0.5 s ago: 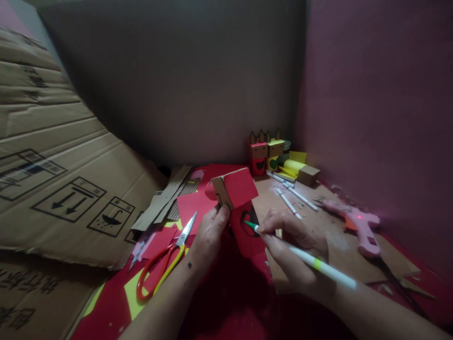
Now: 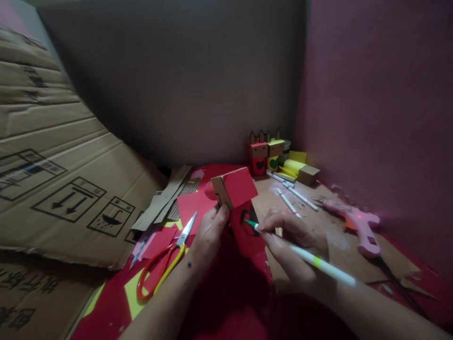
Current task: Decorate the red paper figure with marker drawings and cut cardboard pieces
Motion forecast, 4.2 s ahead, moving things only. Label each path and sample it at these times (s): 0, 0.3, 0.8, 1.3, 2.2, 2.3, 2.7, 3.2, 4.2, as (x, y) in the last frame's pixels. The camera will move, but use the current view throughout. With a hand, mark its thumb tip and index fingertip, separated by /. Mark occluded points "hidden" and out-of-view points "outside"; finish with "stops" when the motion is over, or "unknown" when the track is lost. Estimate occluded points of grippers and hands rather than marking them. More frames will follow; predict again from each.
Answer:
right hand: (266, 232)/(261, 237) (266, 235)/(263, 240) (265, 234)/(262, 241) (269, 228)/(265, 235) (268, 228)/(264, 234) (270, 227)/(266, 234) (269, 227)/(267, 233) (272, 225)/(269, 233) (268, 226)/(265, 232)

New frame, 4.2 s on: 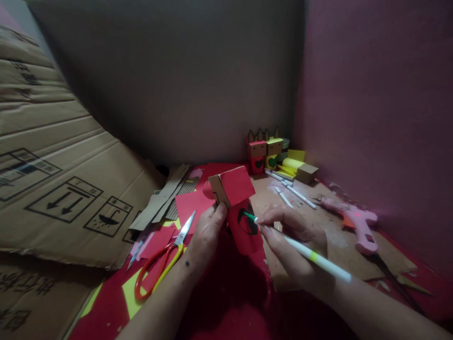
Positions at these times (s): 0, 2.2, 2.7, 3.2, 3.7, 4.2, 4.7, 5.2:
right hand: (266, 225)/(263, 230) (265, 230)/(258, 229) (263, 234)/(256, 233) (265, 232)/(256, 230) (261, 235)/(254, 233) (263, 234)/(254, 231) (262, 236)/(252, 232) (264, 232)/(255, 231)

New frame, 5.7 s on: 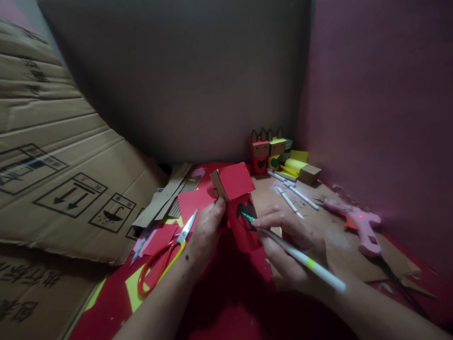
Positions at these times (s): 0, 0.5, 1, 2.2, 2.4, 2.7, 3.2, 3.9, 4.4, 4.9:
right hand: (265, 233)/(256, 230) (265, 235)/(256, 232) (264, 237)/(254, 236) (265, 241)/(258, 244) (265, 237)/(256, 238) (266, 238)/(257, 240) (267, 235)/(258, 236) (267, 235)/(260, 237) (268, 233)/(261, 234) (268, 233)/(261, 233)

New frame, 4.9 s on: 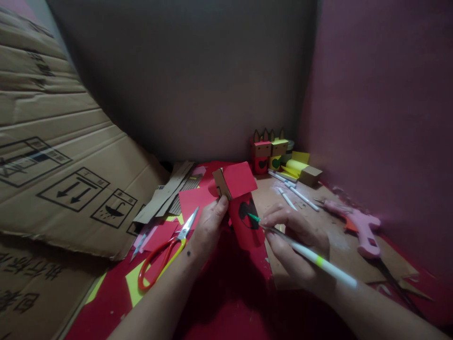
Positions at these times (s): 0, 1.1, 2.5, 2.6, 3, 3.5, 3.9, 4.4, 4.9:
white marker with green tip: (302, 249) (304, 250) (301, 259) (303, 260) (300, 257) (306, 258) (304, 256) (309, 258) (310, 257)
right hand: (270, 231)/(264, 231) (270, 233)/(265, 232) (268, 242)/(262, 245) (269, 242)/(264, 247) (267, 241)/(261, 243) (271, 239)/(267, 244) (270, 240)/(265, 243) (272, 239)/(269, 247) (274, 240)/(270, 247)

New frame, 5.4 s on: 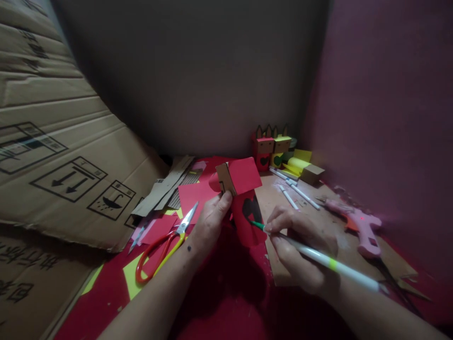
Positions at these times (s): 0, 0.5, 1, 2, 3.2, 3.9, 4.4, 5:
red paper and cardboard figure: (245, 198) (245, 198) (245, 198) (246, 199) (245, 200) (237, 193) (219, 185) (219, 186)
white marker with green tip: (315, 255) (316, 255) (313, 255) (309, 252) (312, 248) (308, 221) (276, 205) (265, 215)
left hand: (229, 191)/(245, 195) (230, 192)/(245, 198) (230, 191)/(246, 197) (233, 193)/(247, 201) (229, 191)/(246, 197) (235, 192)/(245, 190) (212, 180)/(223, 185) (211, 180)/(223, 185)
right hand: (275, 234)/(273, 241) (276, 235)/(273, 242) (273, 235)/(270, 240) (273, 232)/(269, 238) (275, 226)/(270, 226) (270, 202)/(265, 202) (253, 189)/(252, 183) (241, 206)/(241, 205)

